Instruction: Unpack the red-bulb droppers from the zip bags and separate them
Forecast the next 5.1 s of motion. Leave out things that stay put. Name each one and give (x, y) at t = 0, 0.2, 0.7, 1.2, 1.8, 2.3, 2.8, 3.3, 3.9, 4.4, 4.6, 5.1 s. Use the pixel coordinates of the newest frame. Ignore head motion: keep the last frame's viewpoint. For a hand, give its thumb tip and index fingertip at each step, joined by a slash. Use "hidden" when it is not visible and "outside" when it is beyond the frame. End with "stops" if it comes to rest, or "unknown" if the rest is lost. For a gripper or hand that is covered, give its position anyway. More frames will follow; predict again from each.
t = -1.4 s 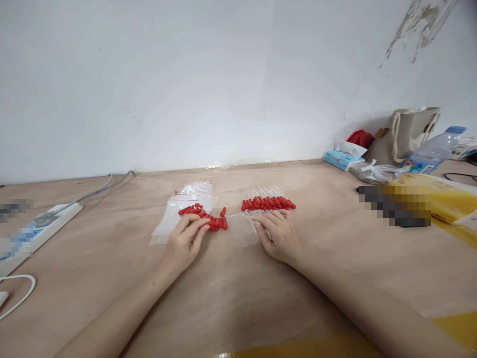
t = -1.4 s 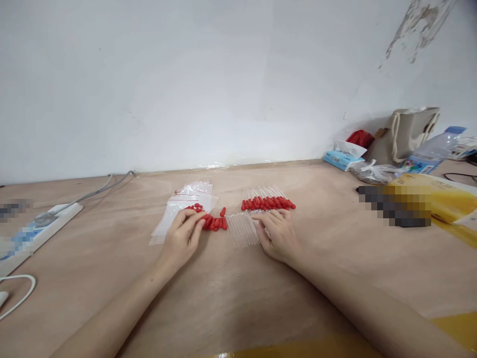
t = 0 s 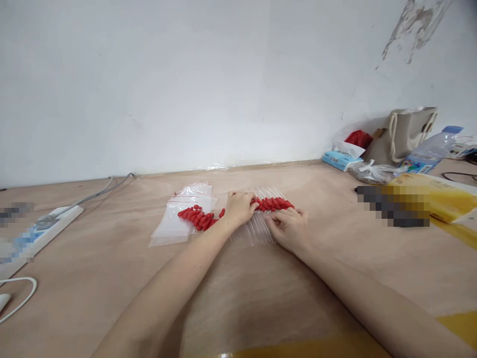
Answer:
red rubber bulb: (252, 201) (245, 198) (236, 242) (235, 245) (236, 251) (235, 254) (224, 245) (205, 201) hidden hidden hidden hidden
clear glass dropper tube: hidden (251, 188) (253, 241) (250, 246) (250, 251) (249, 252) (265, 224) (259, 222) hidden hidden hidden hidden
red rubber bulb: hidden hidden (242, 207) (242, 207) (242, 207) (242, 207) (242, 207) (242, 207) (242, 207) (246, 199) (237, 198) (229, 242)
clear glass dropper tube: hidden hidden hidden hidden hidden hidden hidden hidden hidden hidden (248, 187) (250, 241)
left hand: (258, 202)/(256, 203) (245, 202)/(247, 200) (225, 247)/(234, 244) (237, 246)/(238, 243) (235, 251)/(235, 252) (233, 253)/(233, 256) (220, 246)/(225, 245) (205, 202)/(203, 199) (237, 205)/(234, 207) (248, 200)/(245, 204) (232, 202)/(233, 202) (220, 245)/(226, 241)
right hand: (270, 216)/(273, 225) (270, 217)/(272, 224) (251, 246)/(248, 237) (249, 246)/(250, 245) (254, 246)/(253, 250) (255, 247)/(254, 252) (267, 223)/(269, 227) (261, 219)/(252, 219) (252, 229)/(252, 227) (271, 215)/(269, 218) (271, 216)/(268, 210) (249, 243)/(245, 235)

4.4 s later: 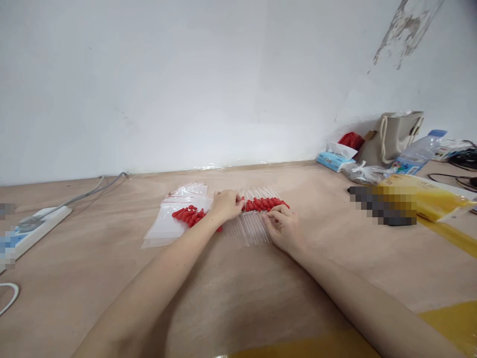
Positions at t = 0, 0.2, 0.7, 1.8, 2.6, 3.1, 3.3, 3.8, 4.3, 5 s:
red rubber bulb: (241, 200) (232, 198) (224, 244) (197, 205) hidden hidden hidden hidden hidden hidden
clear glass dropper tube: hidden (244, 187) (245, 242) (252, 224) hidden hidden hidden hidden hidden hidden
red rubber bulb: hidden (238, 207) (238, 207) (238, 207) (238, 206) (226, 207) (221, 207) (228, 240) (227, 249) (214, 242)
clear glass dropper tube: hidden hidden hidden hidden hidden hidden (235, 196) (245, 240) (244, 249) (257, 233)
left hand: (244, 200)/(241, 204) (228, 202)/(229, 203) (215, 246)/(221, 242) (196, 210)/(202, 202) (237, 207)/(231, 212) unknown
right hand: (266, 216)/(264, 219) (266, 217)/(264, 210) (244, 243)/(240, 236) (253, 222)/(247, 220) (243, 229)/(247, 226) (258, 219)/(258, 218) (255, 222)/(259, 201) (240, 244)/(236, 237) (240, 248)/(239, 247) (254, 232)/(253, 231)

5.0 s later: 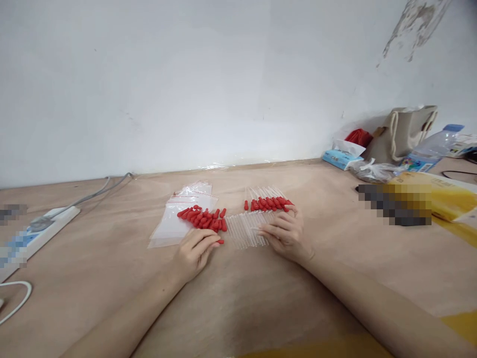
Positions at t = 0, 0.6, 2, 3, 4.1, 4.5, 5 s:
red rubber bulb: (220, 242) (185, 210) hidden hidden hidden hidden hidden
red rubber bulb: (246, 206) (246, 206) hidden (225, 249) (185, 210) (183, 205) hidden
clear glass dropper tube: (247, 194) (247, 194) hidden (242, 249) (255, 225) hidden hidden
left hand: (215, 243)/(221, 240) (187, 207)/(183, 202) unknown
right hand: (260, 232)/(259, 231) (261, 221)/(257, 221) (278, 208)/(278, 219) (244, 248)/(241, 247) (256, 222)/(249, 219) (245, 225)/(243, 223) (238, 231)/(245, 225)

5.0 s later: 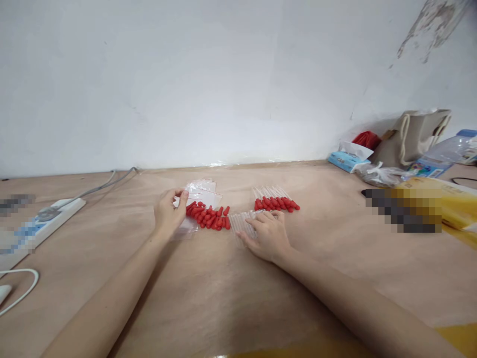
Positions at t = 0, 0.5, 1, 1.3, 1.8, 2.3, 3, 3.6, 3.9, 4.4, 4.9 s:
red rubber bulb: hidden (268, 200) (264, 208) (261, 238) (261, 247) (279, 229) (294, 215) (290, 218) stops
clear glass dropper tube: hidden (259, 193) (248, 204) (242, 237) (243, 245) (228, 229) (234, 228) hidden hidden hidden hidden
red rubber bulb: hidden hidden hidden hidden hidden hidden hidden (293, 204) (294, 204) (292, 197) (260, 235)
clear glass dropper tube: hidden hidden hidden hidden hidden hidden hidden hidden hidden (279, 189) (243, 235)
left hand: (188, 194)/(188, 196) (240, 240)/(235, 245) (234, 236)/(241, 224) (240, 237)/(246, 232) (238, 243)/(242, 243) (221, 236)/(229, 232) (235, 235)/(240, 233) (244, 250)/(245, 234) (238, 248)/(242, 237) (234, 243)/(239, 234) (238, 235)/(245, 228)
right hand: (242, 229)/(249, 223) (268, 201)/(270, 204) (270, 211)/(266, 209) (268, 234)/(263, 234) (260, 244)/(258, 244) (275, 231)/(272, 232) (290, 219)/(294, 220) (293, 211)/(295, 210) (288, 204)/(290, 196) (294, 202)/(289, 196) (269, 236)/(260, 232)

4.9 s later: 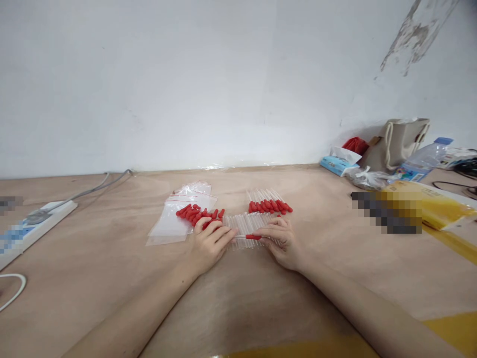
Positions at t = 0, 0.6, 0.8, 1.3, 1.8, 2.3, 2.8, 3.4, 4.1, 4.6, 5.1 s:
red rubber bulb: (253, 237) (251, 244) (252, 245) (288, 211) (280, 216) (279, 220) stops
clear glass dropper tube: (237, 237) (237, 244) (238, 245) (223, 222) (226, 231) hidden hidden hidden hidden hidden hidden
red rubber bulb: hidden hidden hidden hidden (286, 206) (283, 205) (273, 201) (252, 237) (251, 244) (294, 212) (287, 217)
clear glass dropper tube: hidden hidden hidden hidden hidden hidden (261, 192) (236, 237) (239, 244) (225, 219) (228, 229)
left hand: (232, 237)/(239, 230) (236, 242)/(238, 242) (234, 242)/(236, 242) (217, 231)/(227, 218) (231, 244)/(234, 234) (228, 244)/(233, 236) (227, 242)/(233, 233) (236, 237)/(241, 234) (234, 242)/(240, 240) (216, 230)/(226, 215) (227, 236)/(234, 232)
right hand: (262, 238)/(253, 234) (255, 242)/(251, 244) (260, 243)/(255, 246) (285, 214)/(281, 205) (278, 219)/(279, 219) (277, 206)/(278, 204) (278, 206)/(274, 203) (257, 242)/(252, 234) (260, 243)/(255, 244) (289, 214)/(286, 210) (285, 218)/(287, 218)

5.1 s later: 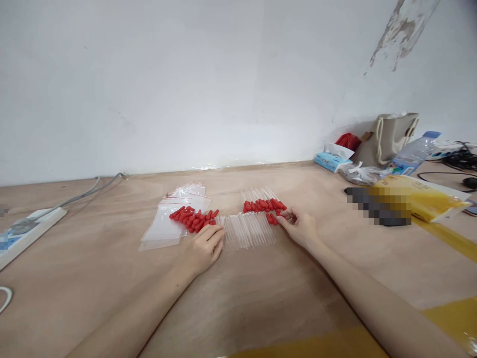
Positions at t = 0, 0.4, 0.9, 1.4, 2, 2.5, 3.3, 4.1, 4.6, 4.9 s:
red rubber bulb: hidden (281, 206) (279, 203) (270, 203) (247, 242) (248, 249) (284, 210) (280, 215) hidden hidden
clear glass dropper tube: hidden hidden (267, 195) (254, 197) (233, 244) (235, 249) (216, 224) (219, 232) hidden hidden
left hand: (222, 238)/(228, 234) (229, 246)/(233, 232) (229, 249)/(235, 239) (223, 242)/(229, 229) (231, 242)/(234, 241) (230, 247)/(234, 246) (210, 234)/(220, 223) (227, 248)/(229, 232) stops
right hand: (279, 217)/(282, 217) (279, 216)/(277, 217) (274, 201)/(276, 201) (272, 205)/(269, 203) (249, 244)/(247, 240) (253, 247)/(252, 249) (281, 212)/(278, 205) (277, 214)/(279, 212) (265, 208)/(266, 204) (263, 202)/(262, 205)

